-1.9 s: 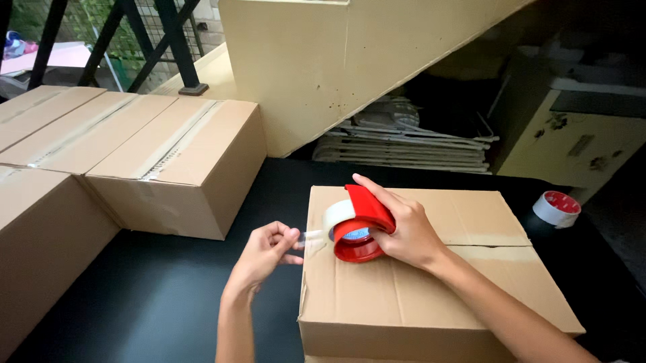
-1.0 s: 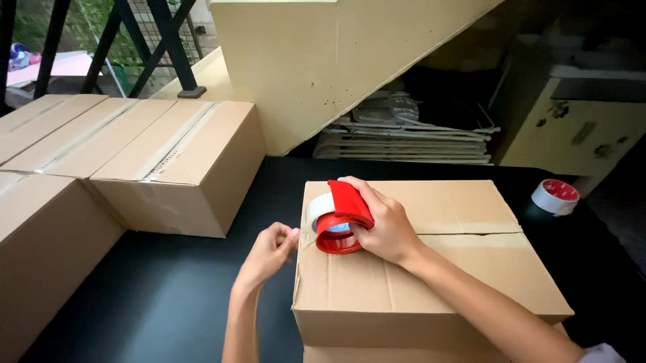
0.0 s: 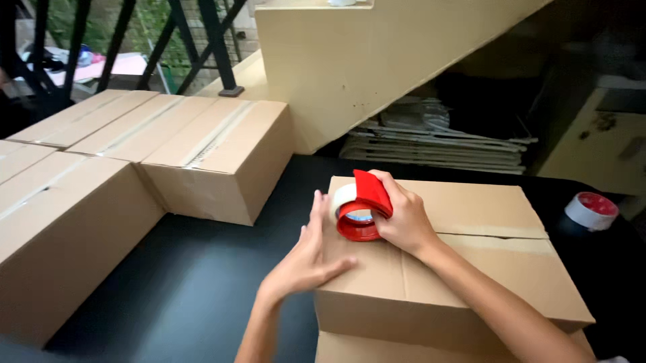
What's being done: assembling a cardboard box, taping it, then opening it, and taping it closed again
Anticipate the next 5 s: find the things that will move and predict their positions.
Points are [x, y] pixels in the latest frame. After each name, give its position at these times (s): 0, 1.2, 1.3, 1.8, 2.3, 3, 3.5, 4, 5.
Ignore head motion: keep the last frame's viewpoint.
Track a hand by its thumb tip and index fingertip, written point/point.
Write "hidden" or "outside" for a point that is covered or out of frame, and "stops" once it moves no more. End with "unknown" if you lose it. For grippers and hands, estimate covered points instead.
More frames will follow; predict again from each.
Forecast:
red tape dispenser with clear tape: [360, 208] [559, 214] [569, 220] [573, 257] [575, 256] [556, 261] [575, 258] [588, 256] [597, 275]
left hand: [358, 252]/[323, 196] [358, 251]/[318, 183] [357, 252]/[320, 180] [358, 252]/[336, 188] [376, 247]/[362, 214] [556, 289]/[532, 240] [577, 298]/[542, 244] [579, 294]/[549, 244] [586, 277]/[571, 201]
right hand: [376, 213]/[368, 175] [569, 223]/[552, 172] [587, 227]/[566, 176] [577, 267]/[569, 224] [562, 252]/[578, 229] [549, 250]/[554, 246] [580, 251]/[573, 256] [597, 257]/[581, 250] [642, 285]/outside

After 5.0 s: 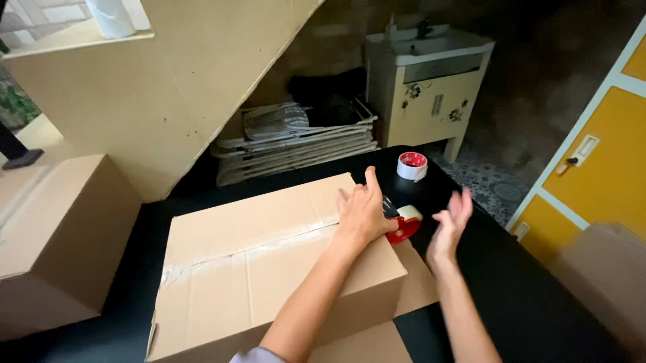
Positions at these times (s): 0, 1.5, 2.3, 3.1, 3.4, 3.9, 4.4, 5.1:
red tape dispenser with clear tape: [402, 222] [385, 215] [385, 217] [386, 213] [386, 212] [406, 214] [471, 232] [455, 233]
left hand: [396, 226]/[371, 170] [379, 213]/[377, 211] [375, 213]/[378, 213] [374, 208]/[377, 210] [374, 210]/[380, 211] [370, 204]/[373, 206] [371, 201]/[374, 202] [370, 200]/[376, 199]
right hand: [437, 214]/[462, 198] [371, 220]/[369, 199] [369, 219]/[369, 198] [373, 221]/[371, 198] [373, 221]/[373, 198] [402, 219]/[400, 190] [425, 245]/[426, 221] [418, 248]/[408, 219]

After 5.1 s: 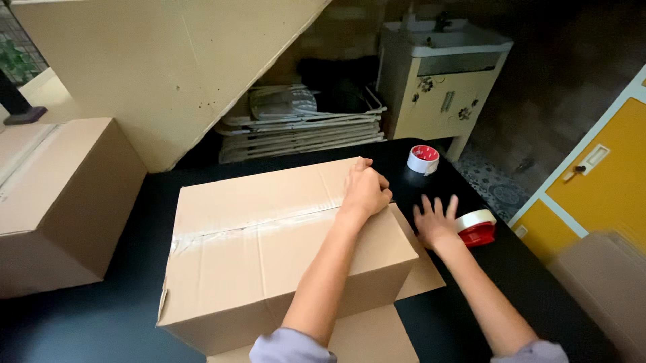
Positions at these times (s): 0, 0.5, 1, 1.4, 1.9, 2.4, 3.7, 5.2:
brown cardboard box: [285, 254] [285, 254] [285, 254] [285, 254] [285, 254] [274, 250] [258, 244] [267, 235]
left hand: [384, 190]/[390, 189] [381, 172]/[365, 149] [380, 177]/[363, 147] [369, 175]/[356, 154] [280, 197]/[265, 160] [232, 192]/[219, 166] [246, 165]/[232, 171] [240, 220]/[240, 216]
right hand: [425, 242]/[416, 213] [383, 194]/[371, 195] [391, 204]/[399, 187] [357, 197]/[366, 157] [349, 211]/[342, 184] [291, 256]/[296, 219] [301, 290]/[260, 260] [256, 217]/[269, 179]

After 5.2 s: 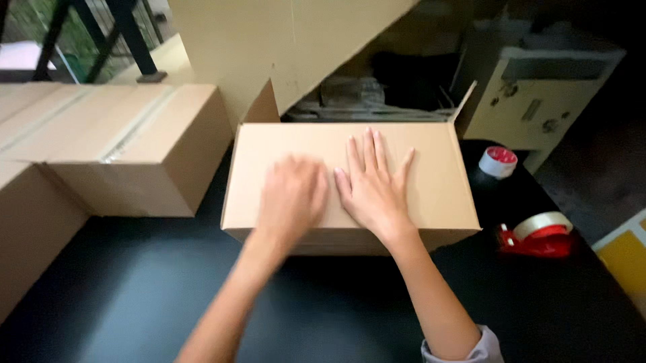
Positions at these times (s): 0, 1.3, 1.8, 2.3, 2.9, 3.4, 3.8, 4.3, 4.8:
brown cardboard box: [350, 187] [367, 204] [364, 193] [360, 197] [345, 200] [348, 206] stops
left hand: [326, 172]/[324, 171] [359, 194]/[320, 215] [323, 145]/[312, 163] [307, 273]/[313, 276] [296, 268]/[284, 269] [208, 195]/[219, 177] [233, 223]/[266, 193] [253, 236]/[267, 201] [263, 232]/[282, 202]
right hand: [336, 175]/[350, 145] [325, 255]/[339, 227] [392, 238]/[403, 206] [599, 204]/[594, 166] [493, 200]/[427, 192] [488, 199]/[422, 204] [462, 189]/[432, 193] [455, 249]/[439, 207] [449, 246]/[437, 208]

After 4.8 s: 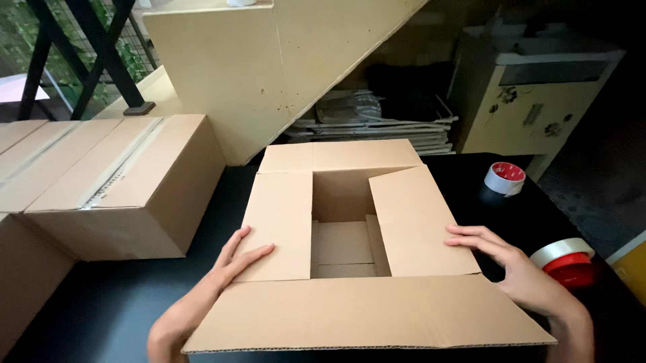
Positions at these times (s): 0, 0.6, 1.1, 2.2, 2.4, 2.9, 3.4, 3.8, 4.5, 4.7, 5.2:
brown cardboard box: [348, 245] [352, 242] [350, 244] [351, 259] [347, 262] [364, 273] stops
red tape dispenser with clear tape: [563, 264] [563, 264] [563, 264] [563, 264] [563, 264] [563, 264] [563, 264] [558, 265] [529, 193] [419, 217] [390, 233]
left hand: [252, 286]/[273, 249] [257, 260]/[254, 229] [252, 245]/[258, 225] [356, 269]/[345, 248] [329, 238]/[308, 209] [321, 252]/[313, 224] [321, 256]/[320, 228] [324, 257]/[322, 223] [332, 263]/[327, 226] [327, 259]/[325, 225] [332, 221]/[338, 229]
right hand: [460, 289]/[444, 246] [483, 248]/[454, 226] [459, 244]/[445, 214] [416, 219]/[408, 204] [396, 247]/[403, 218] [406, 246]/[405, 219] [513, 243]/[488, 203] [576, 278]/[578, 236] [576, 196]/[567, 173] [460, 198]/[449, 185] [423, 215]/[409, 200]

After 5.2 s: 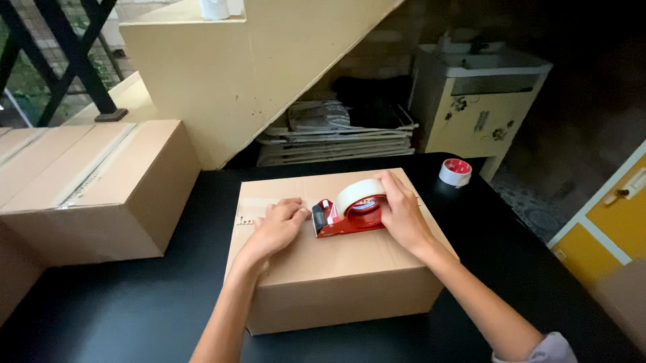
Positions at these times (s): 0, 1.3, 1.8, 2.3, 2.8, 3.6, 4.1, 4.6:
red tape dispenser with clear tape: [353, 209] [336, 189] [247, 197] [229, 197] [237, 196] [257, 198] [287, 194] [390, 183]
left hand: [305, 206]/[310, 215] [293, 201]/[293, 203] [223, 217]/[225, 218] [228, 215]/[231, 224] [236, 219]/[239, 228] [241, 248]/[237, 221] [282, 246]/[227, 184] [280, 245]/[228, 186]
right hand: [382, 198]/[370, 185] [360, 168]/[340, 145] [272, 190]/[253, 156] [276, 199]/[252, 158] [283, 206]/[258, 163] [284, 203]/[260, 160] [306, 202]/[290, 169] [408, 189]/[387, 159]

